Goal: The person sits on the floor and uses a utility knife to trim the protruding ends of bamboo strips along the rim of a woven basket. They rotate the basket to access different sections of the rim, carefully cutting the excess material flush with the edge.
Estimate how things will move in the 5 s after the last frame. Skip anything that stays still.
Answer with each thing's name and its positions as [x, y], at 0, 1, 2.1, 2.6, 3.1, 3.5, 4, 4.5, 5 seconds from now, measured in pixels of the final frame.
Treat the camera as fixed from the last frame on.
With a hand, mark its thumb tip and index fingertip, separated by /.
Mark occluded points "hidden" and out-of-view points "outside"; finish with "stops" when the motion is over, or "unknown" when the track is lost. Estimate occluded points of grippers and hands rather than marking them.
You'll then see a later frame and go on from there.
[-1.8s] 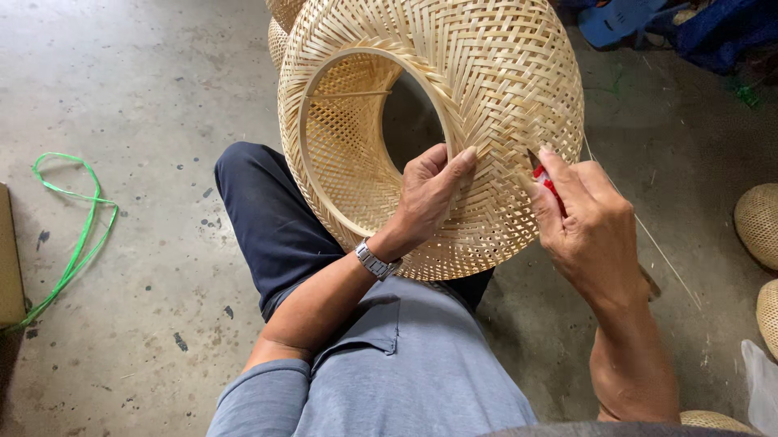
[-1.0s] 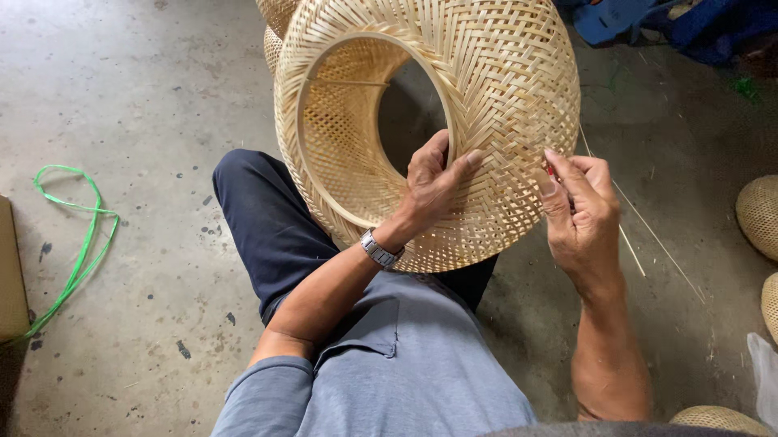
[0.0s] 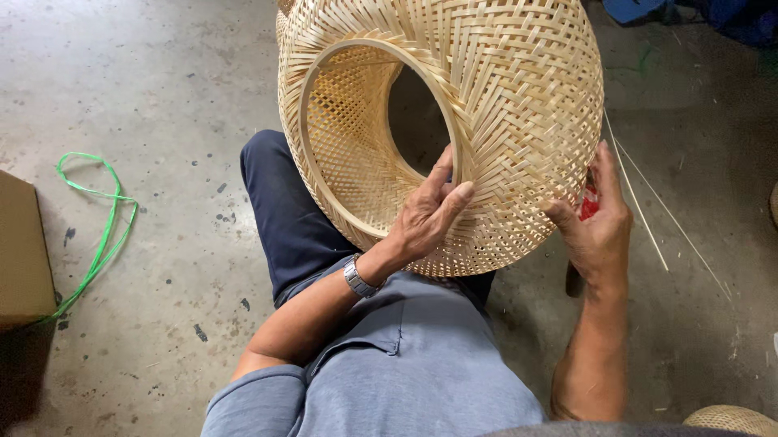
woven bamboo basket: [440, 127] [427, 115] [446, 121] [447, 121] [454, 123] [448, 120] stops
knife with red band and wooden handle: [583, 225] [569, 226] [594, 201] [596, 200] [631, 221] [632, 225] [636, 222] [626, 224] [635, 238]
left hand: [465, 190]/[457, 144] [480, 187]/[485, 172] [471, 170]/[473, 149] [469, 166]/[477, 153] [483, 168]/[487, 148] [503, 165]/[502, 148] [505, 168]/[505, 150] [509, 172]/[508, 152] [506, 166]/[508, 134]
right hand: [546, 203]/[601, 141] [530, 200]/[572, 166] [500, 209]/[521, 151] [503, 207]/[528, 156] [575, 188]/[592, 138] [541, 196]/[561, 149] [533, 184]/[551, 142] [529, 189]/[536, 152] [545, 204]/[556, 165]

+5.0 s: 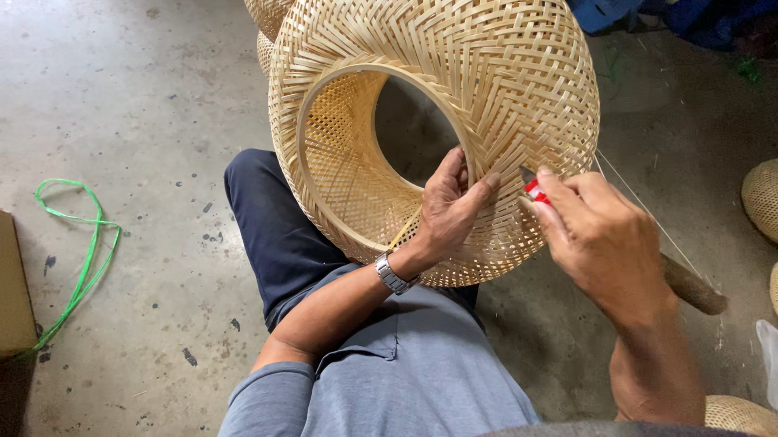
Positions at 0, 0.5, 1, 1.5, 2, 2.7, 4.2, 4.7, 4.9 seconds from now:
knife with red band and wooden handle: [620, 238] [590, 224] [589, 185] [571, 182] [591, 181] [582, 194] [572, 215] [611, 209] [597, 219]
left hand: [494, 174]/[494, 144] [474, 166]/[490, 148] [487, 192]/[497, 148] [481, 190]/[489, 144] [482, 191]/[492, 150] [482, 180]/[488, 150] [485, 168]/[488, 164] [475, 173]/[480, 159] [477, 172]/[482, 158]
right hand: [534, 209]/[541, 172] [521, 212]/[539, 166] [503, 192]/[493, 161] [507, 175]/[502, 145] [505, 186]/[491, 159] [522, 186]/[512, 161] [527, 185]/[532, 154] [569, 179]/[594, 156] [564, 184]/[586, 165]

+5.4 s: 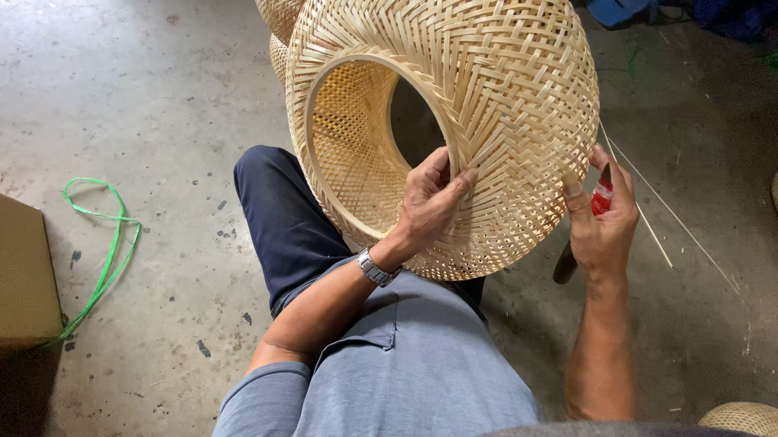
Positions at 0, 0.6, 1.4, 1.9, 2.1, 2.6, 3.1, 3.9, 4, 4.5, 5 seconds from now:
woven bamboo basket: [442, 125] [415, 107] [427, 122] [428, 121] [430, 122] [427, 126] [445, 133] [439, 134] stops
knife with red band and wooden handle: [590, 223] [562, 239] [505, 220] [535, 229] [561, 233] [576, 238] [538, 273] [545, 258] stops
left hand: [473, 174]/[479, 161] [458, 162]/[457, 156] [446, 228]/[460, 190] [436, 83]/[450, 80] [440, 81]/[454, 76] [451, 93]/[467, 88] [451, 128]/[449, 85] [451, 156]/[467, 124] [453, 157]/[468, 124] [455, 162]/[468, 129] [464, 211]/[459, 140]
right hand: [568, 181]/[590, 152] [544, 196]/[562, 174] [464, 187]/[480, 186] [504, 191]/[514, 166] [518, 206]/[516, 159] [536, 207]/[563, 180] [501, 247]/[504, 213] [498, 248]/[485, 211] [499, 247]/[485, 210] [491, 248]/[481, 210] [483, 246]/[479, 202]

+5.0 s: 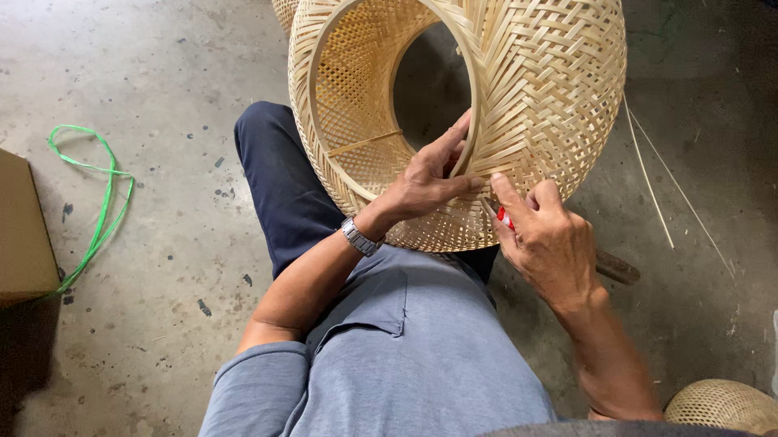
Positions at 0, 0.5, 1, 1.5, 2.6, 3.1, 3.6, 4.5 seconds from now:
woven bamboo basket: [456, 97] [452, 95] [452, 95] [456, 95] [465, 89] [448, 80] [443, 75] [437, 81]
knife with red band and wooden handle: [559, 242] [561, 236] [563, 234] [558, 240] [538, 205] [618, 204] [576, 219] [545, 233]
left hand: [478, 186]/[478, 107] [472, 182]/[476, 111] [475, 185]/[476, 114] [480, 185]/[483, 124] [437, 47]/[471, 41] [490, 42]/[496, 51] [495, 58]/[504, 60] [475, 112]/[483, 102]
right hand: [495, 225]/[495, 177] [493, 220]/[490, 171] [493, 213]/[491, 173] [491, 216]/[491, 182] [477, 172]/[503, 169] [504, 190]/[522, 119] [481, 199]/[508, 141] [496, 214]/[526, 161]

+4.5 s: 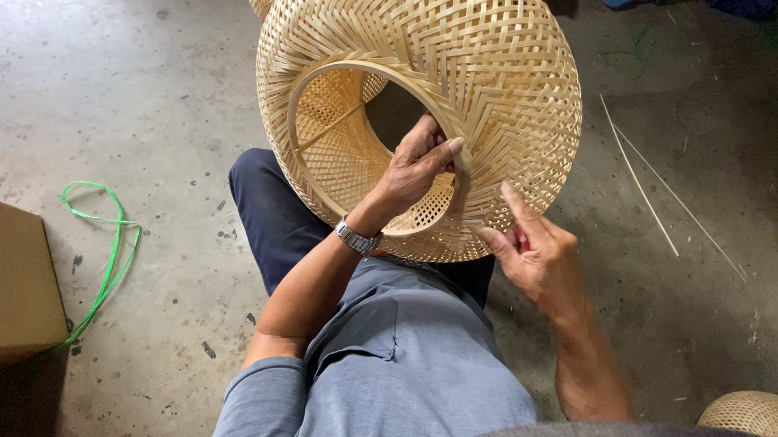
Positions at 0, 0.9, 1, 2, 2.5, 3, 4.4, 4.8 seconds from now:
woven bamboo basket: [418, 115] [431, 118] [434, 118] [427, 122] [411, 118] [418, 122] [399, 115] [398, 119]
knife with red band and wooden handle: [530, 249] [566, 180] [576, 174] [619, 188] [512, 185] [536, 189] [555, 244] [537, 262]
left hand: [455, 141]/[462, 131] [477, 164]/[488, 145] [480, 173]/[493, 143] [457, 134]/[464, 132] [473, 178]/[475, 168] [454, 190]/[467, 157] [411, 54]/[429, 67] [417, 69]/[431, 81]
right hand: [483, 234]/[506, 183] [517, 143]/[532, 114] [522, 143]/[531, 118] [563, 148]/[602, 125] [448, 159]/[471, 147] [482, 159]/[502, 157] [526, 200]/[547, 181] [510, 230]/[519, 207]

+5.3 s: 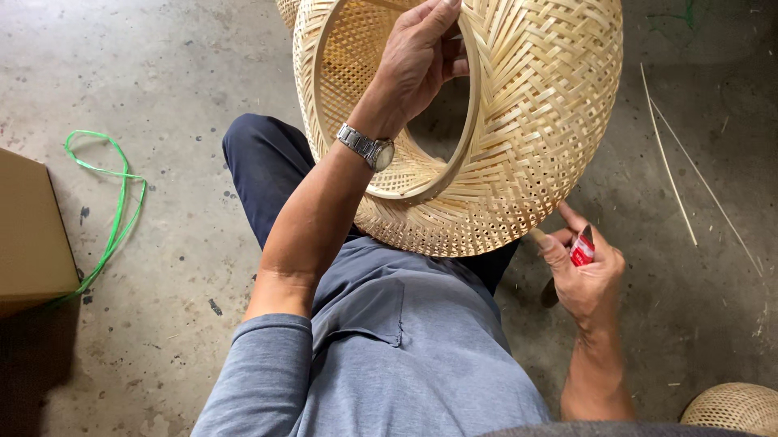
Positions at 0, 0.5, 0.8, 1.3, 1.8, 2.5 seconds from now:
woven bamboo basket: [457, 97] [434, 79] [421, 80] [433, 80] [443, 71] [439, 71]
knife with red band and wooden handle: [570, 265] [547, 258] [531, 259] [527, 261] [531, 255] [536, 268]
left hand: outside/[474, 6] [474, 43]/[486, 61] [485, 88]/[498, 88] [501, 122]/[513, 120] [509, 110]/[521, 99] [448, 27]/[465, 48]
right hand: [539, 236]/[561, 206] [522, 225]/[527, 207] [515, 220]/[510, 209] [510, 221]/[509, 228] [522, 223]/[518, 220] [534, 231]/[522, 230]

